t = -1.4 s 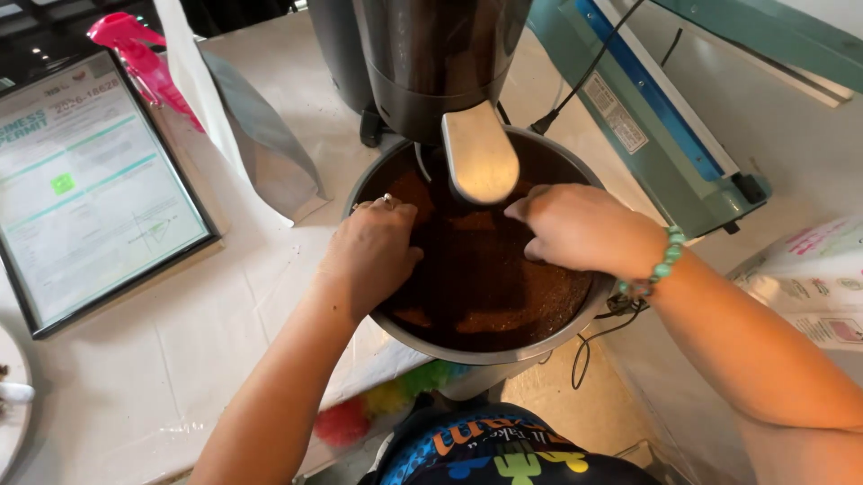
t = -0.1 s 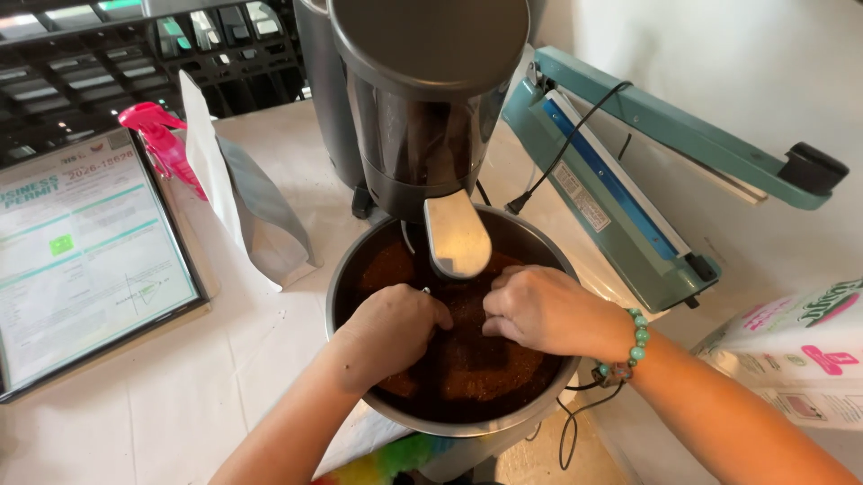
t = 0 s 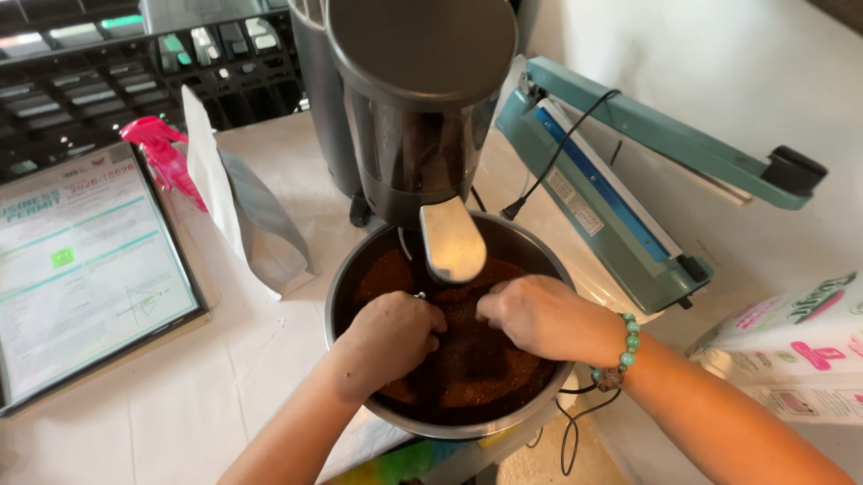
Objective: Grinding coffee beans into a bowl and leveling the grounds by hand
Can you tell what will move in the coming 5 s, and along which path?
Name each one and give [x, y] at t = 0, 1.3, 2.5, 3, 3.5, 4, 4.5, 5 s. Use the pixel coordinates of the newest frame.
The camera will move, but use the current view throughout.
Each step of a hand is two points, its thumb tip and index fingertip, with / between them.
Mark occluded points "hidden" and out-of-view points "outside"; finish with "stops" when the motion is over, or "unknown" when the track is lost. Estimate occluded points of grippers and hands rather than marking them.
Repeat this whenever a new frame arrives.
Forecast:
left hand: [434, 331]/[419, 335] [418, 316]/[425, 322] [418, 316]/[424, 322] [427, 312]/[435, 312] [415, 306]/[428, 305] [407, 303]/[428, 308] [398, 308]/[421, 309] [403, 314]/[416, 297]
right hand: [495, 319]/[502, 329] [486, 327]/[491, 326] [487, 316]/[485, 321] [470, 326]/[495, 327] [483, 311]/[494, 321] [492, 298]/[500, 308] [486, 301]/[493, 309] [496, 296]/[491, 300]

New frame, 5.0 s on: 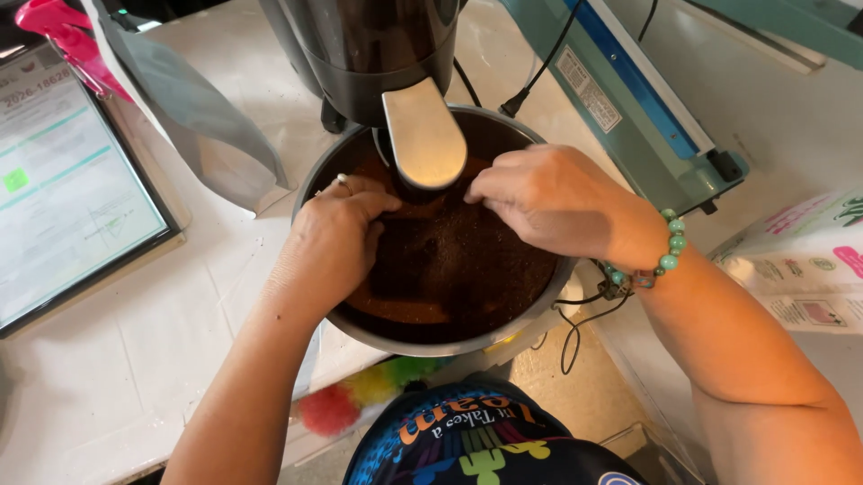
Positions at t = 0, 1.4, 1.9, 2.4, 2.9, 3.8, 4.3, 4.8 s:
black grinder dosing lever: hidden [465, 6] [481, 39] [472, 71] [472, 63] [470, 81] outside [493, 78]
left hand: [387, 227]/[399, 208] [392, 241]/[388, 187] [391, 241]/[386, 193] [384, 233]/[375, 182] [359, 245]/[350, 201] [351, 203]/[347, 165] [354, 201]/[359, 166] [353, 198]/[359, 161]
right hand: [486, 203]/[480, 208] [465, 26]/[451, 8] [481, 36]/[473, 6] [478, 79]/[481, 50] [478, 67]/[485, 47] [493, 85]/[510, 99] [486, 16]/[479, 27] [540, 78]/[527, 84]

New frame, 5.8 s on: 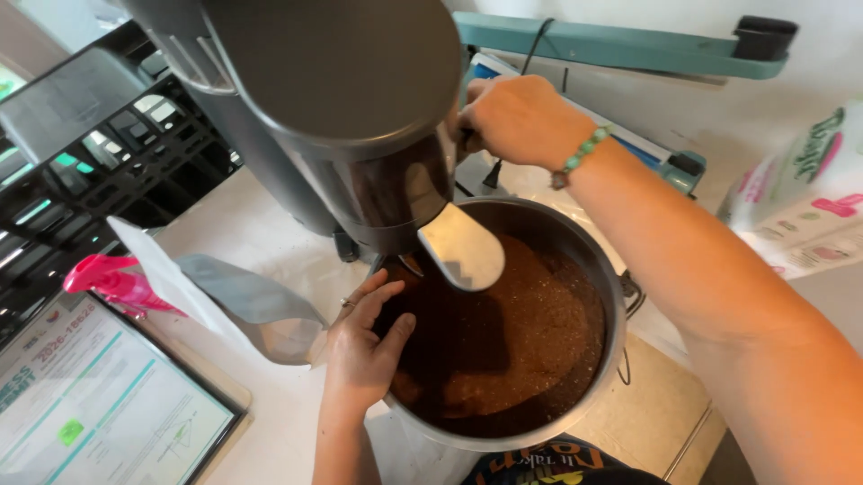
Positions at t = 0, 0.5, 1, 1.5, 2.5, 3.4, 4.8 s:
black grinder dosing lever: [468, 139] [467, 176] [475, 157] [472, 161] [467, 171] [473, 182] [460, 145]
left hand: [406, 319]/[397, 286] [406, 319]/[398, 286] [405, 321]/[397, 285] [404, 322]/[395, 286] [432, 327]/[413, 284] [421, 326]/[405, 280] [417, 324]/[402, 279]
right hand: [475, 135]/[464, 141] [483, 168]/[495, 175] [479, 151]/[486, 157] [437, 110]/[454, 129] [471, 171]/[472, 170] [487, 180]/[487, 176] [458, 151]/[455, 140]

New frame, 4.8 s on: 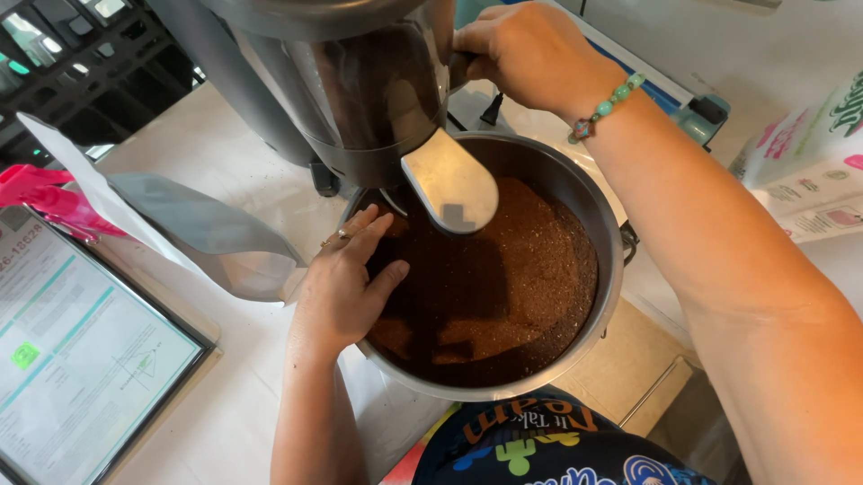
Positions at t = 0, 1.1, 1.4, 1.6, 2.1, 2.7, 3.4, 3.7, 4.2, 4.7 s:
black grinder dosing lever: [461, 66] [475, 80] hidden hidden hidden hidden hidden hidden hidden hidden
left hand: [401, 265]/[387, 217] [400, 261]/[386, 209] [400, 260]/[388, 209] [394, 256]/[383, 206] [434, 276]/[410, 210] [428, 250]/[425, 217] [398, 248]/[404, 211] [421, 254]/[393, 196] [410, 251]/[414, 216] [458, 318]/[408, 227]
right hand: [459, 73]/[456, 59] [481, 82]/[477, 66] [476, 35]/[477, 38] [470, 36]/[478, 41] [513, 118]/[488, 72] [568, 253]/[558, 223] [579, 252]/[558, 231] [589, 246]/[568, 227] [594, 247]/[589, 224] [545, 301]/[589, 209]

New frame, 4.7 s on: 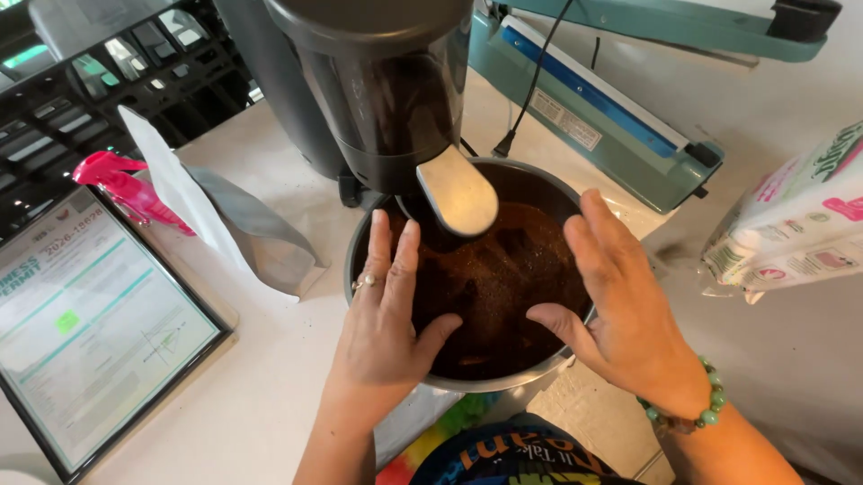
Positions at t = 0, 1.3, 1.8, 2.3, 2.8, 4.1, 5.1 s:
left hand: [454, 318]/[416, 230] [440, 271]/[400, 203] [428, 270]/[443, 240] [391, 246]/[403, 215] [359, 273]/[376, 217] [408, 279]/[400, 235] [410, 272]/[397, 229]
right hand: [534, 308]/[570, 221] [540, 297]/[537, 215] [538, 268]/[534, 265] [582, 252]/[581, 215] [555, 232]/[545, 176] [477, 116]/[489, 123] [475, 114]/[476, 107]

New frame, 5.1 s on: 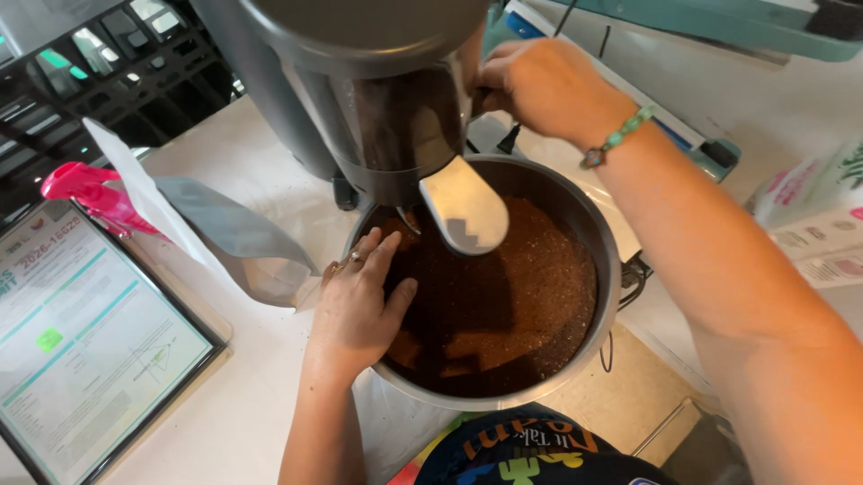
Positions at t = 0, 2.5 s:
round metal pot of coffee grounds: [483, 280] [468, 270]
left hand: [410, 282]/[395, 234] [493, 371]/[479, 324]
right hand: [477, 109]/[478, 100] [743, 409]/[734, 354]

